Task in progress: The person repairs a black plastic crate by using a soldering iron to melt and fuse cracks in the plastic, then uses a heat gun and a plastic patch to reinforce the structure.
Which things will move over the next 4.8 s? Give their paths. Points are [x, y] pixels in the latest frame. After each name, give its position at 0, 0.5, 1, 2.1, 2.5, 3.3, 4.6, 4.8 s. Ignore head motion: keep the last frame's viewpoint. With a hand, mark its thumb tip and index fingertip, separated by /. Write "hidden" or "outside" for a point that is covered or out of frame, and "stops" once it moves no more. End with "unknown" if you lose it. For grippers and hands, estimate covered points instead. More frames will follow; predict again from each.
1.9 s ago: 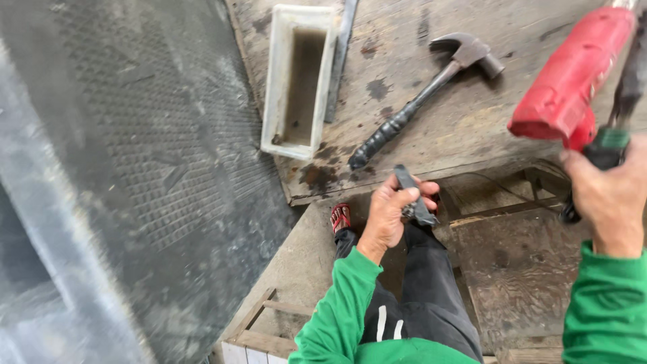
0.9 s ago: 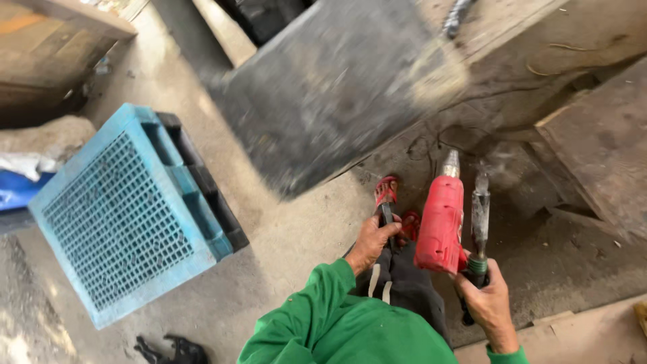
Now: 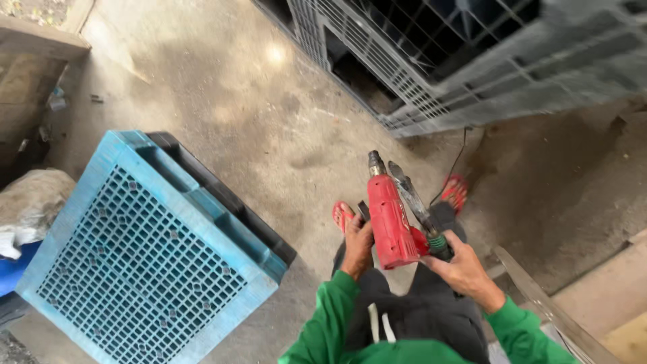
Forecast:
red heat gun: [390, 220] [379, 215] [367, 215] [364, 260] [366, 262] [385, 259] [385, 259] [380, 249]
green-handled soldering iron: [435, 241] [413, 231] [402, 227] [387, 267] [392, 271] [417, 254] [411, 253] [399, 241]
dark plastic patch strip: [364, 211] [314, 189] [307, 193] [288, 235] [293, 237] [293, 202] [355, 249] [386, 279]
crumpled grey lump: hidden [330, 207] [318, 210] hidden hidden [341, 221] stops
left hand: [374, 214]/[376, 208] [318, 189]/[320, 187] [307, 191]/[310, 194] [290, 235]/[288, 233] [294, 236]/[292, 235] [296, 199]/[293, 199] [358, 256]/[355, 255] [388, 290]/[381, 281]
right hand: [423, 254]/[429, 240] [405, 247]/[415, 231] [399, 246]/[403, 228] [385, 283]/[392, 270] [386, 286]/[394, 264] [412, 272]/[416, 261] [412, 268]/[413, 249] [400, 254]/[403, 236]

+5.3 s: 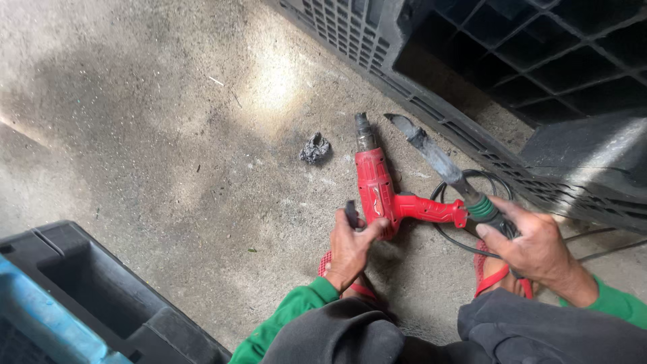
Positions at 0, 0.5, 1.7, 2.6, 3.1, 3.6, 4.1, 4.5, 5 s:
red heat gun: [377, 190] [331, 150] [287, 215] stops
green-handled soldering iron: [478, 207] [450, 205] [384, 129] [369, 110] stops
dark plastic patch strip: [352, 214] [329, 187] [265, 232] [352, 129] [367, 141] [403, 7] outside outside outside
left hand: [384, 223]/[359, 217] [353, 179]/[336, 187] [258, 224]/[261, 214] [339, 123]/[346, 124] [357, 131]/[362, 134] [365, 88]/[350, 62] [317, 73]/[314, 29] [314, 54]/outside [313, 15]/outside
right hand: [476, 230]/[481, 197] [460, 229]/[460, 200] [395, 150]/[397, 128] [379, 157]/[375, 138] [395, 160]/[390, 143] [428, 47]/[419, 16] outside outside outside

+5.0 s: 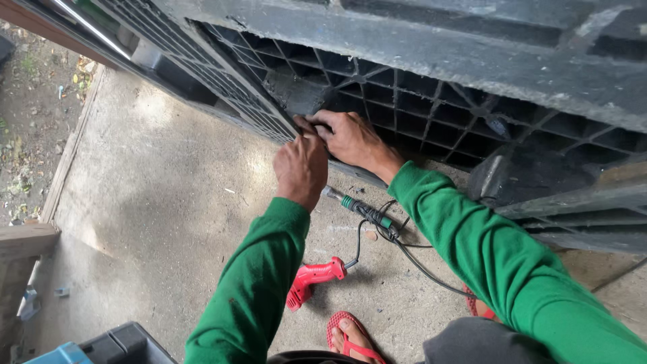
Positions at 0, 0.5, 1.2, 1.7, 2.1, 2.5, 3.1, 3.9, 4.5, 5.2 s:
green-handled soldering iron: [348, 202] [348, 202] [348, 202] [342, 212] [373, 218] [466, 252] [382, 160] [361, 144] [354, 138] [359, 138]
dark plastic patch strip: [315, 123] [327, 121] [323, 122] [336, 138] [332, 129] [331, 129] [330, 132] stops
left hand: [307, 143]/[293, 120] [310, 126]/[300, 117] [305, 131]/[292, 108] [313, 141]/[315, 141] [312, 132]/[308, 125] [310, 136]/[300, 114] [309, 139]/[301, 115] [311, 145]/[299, 118] [313, 147]/[300, 119] [314, 148]/[308, 131]
right hand: [315, 126]/[307, 115] [342, 110]/[334, 115] [345, 112]/[333, 116] [349, 217]/[354, 206] [388, 240]/[402, 228] [466, 278]/[473, 262] [390, 192]/[402, 142] [372, 169]/[384, 131] [365, 157]/[373, 127] [366, 159]/[373, 128]

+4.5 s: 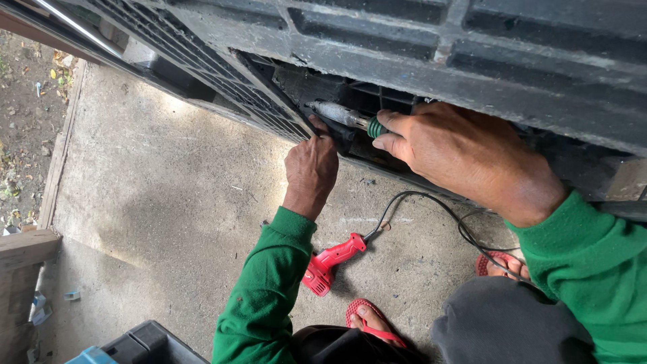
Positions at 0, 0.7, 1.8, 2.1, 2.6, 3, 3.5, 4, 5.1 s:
left hand: [323, 141]/[309, 114] [325, 143]/[317, 126] [320, 138]/[308, 113] [320, 140]/[310, 117] [320, 141]/[314, 123] [320, 140]/[308, 113] [320, 138]/[309, 114] [319, 139]/[307, 116] [328, 147]/[310, 119]

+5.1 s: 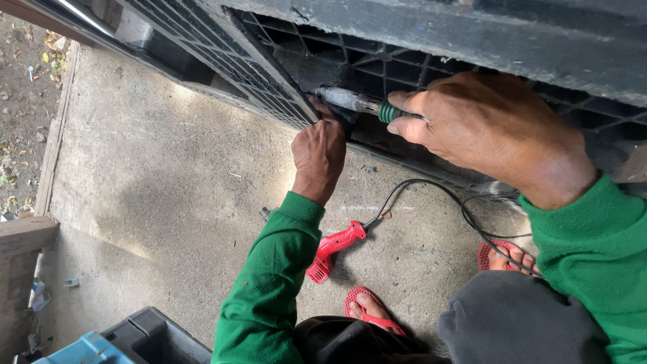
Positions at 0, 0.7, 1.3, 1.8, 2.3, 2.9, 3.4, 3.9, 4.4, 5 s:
green-handled soldering iron: [386, 111] [384, 111] [387, 111] [389, 112] [389, 111] [398, 119] [396, 117] [395, 119] [393, 120] [404, 135]
right hand: [399, 128]/[403, 100] [396, 132]/[403, 102] [400, 134]/[405, 103] [400, 130]/[406, 103] [401, 132]/[409, 101] [413, 140]/[417, 110] [412, 139]/[412, 106] [409, 145]/[409, 107] [411, 145]/[409, 109] [412, 161]/[412, 119]

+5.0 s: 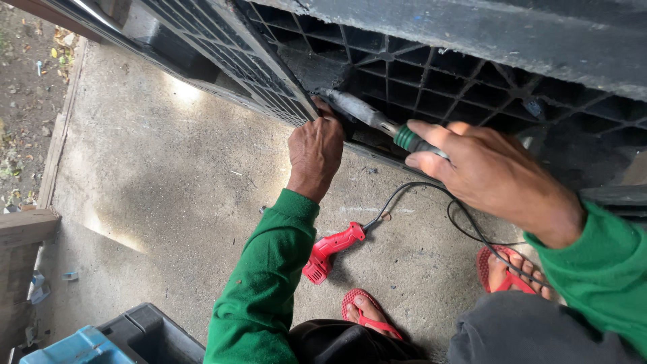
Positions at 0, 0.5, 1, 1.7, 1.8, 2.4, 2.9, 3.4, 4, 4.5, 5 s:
green-handled soldering iron: [404, 138] [425, 150] [408, 143] [408, 141] [409, 140] [405, 144] [412, 142] [409, 143] [410, 139] [400, 133] [388, 136]
dark plastic patch strip: [341, 112] [334, 110] [326, 100] [329, 105] [329, 105] [329, 106] [333, 105] [330, 107] [336, 101] [331, 101] [335, 105]
left hand: [324, 125]/[312, 96] [336, 143]/[316, 128] [322, 109]/[262, 102] [328, 115]/[264, 97] [328, 115]/[266, 99] [335, 115]/[349, 122] [342, 111]/[359, 121] [335, 119]/[341, 135] [331, 131]/[321, 102] [320, 126]/[311, 99] [324, 128]/[312, 102]
right hand: [412, 164]/[413, 121] [432, 185]/[430, 135] [420, 173]/[418, 129] [421, 175]/[418, 128] [419, 175]/[418, 128] [419, 178]/[418, 133] [426, 179]/[425, 132] [429, 181]/[425, 136] [427, 165]/[423, 124] [433, 152]/[416, 121] [440, 146]/[394, 138]

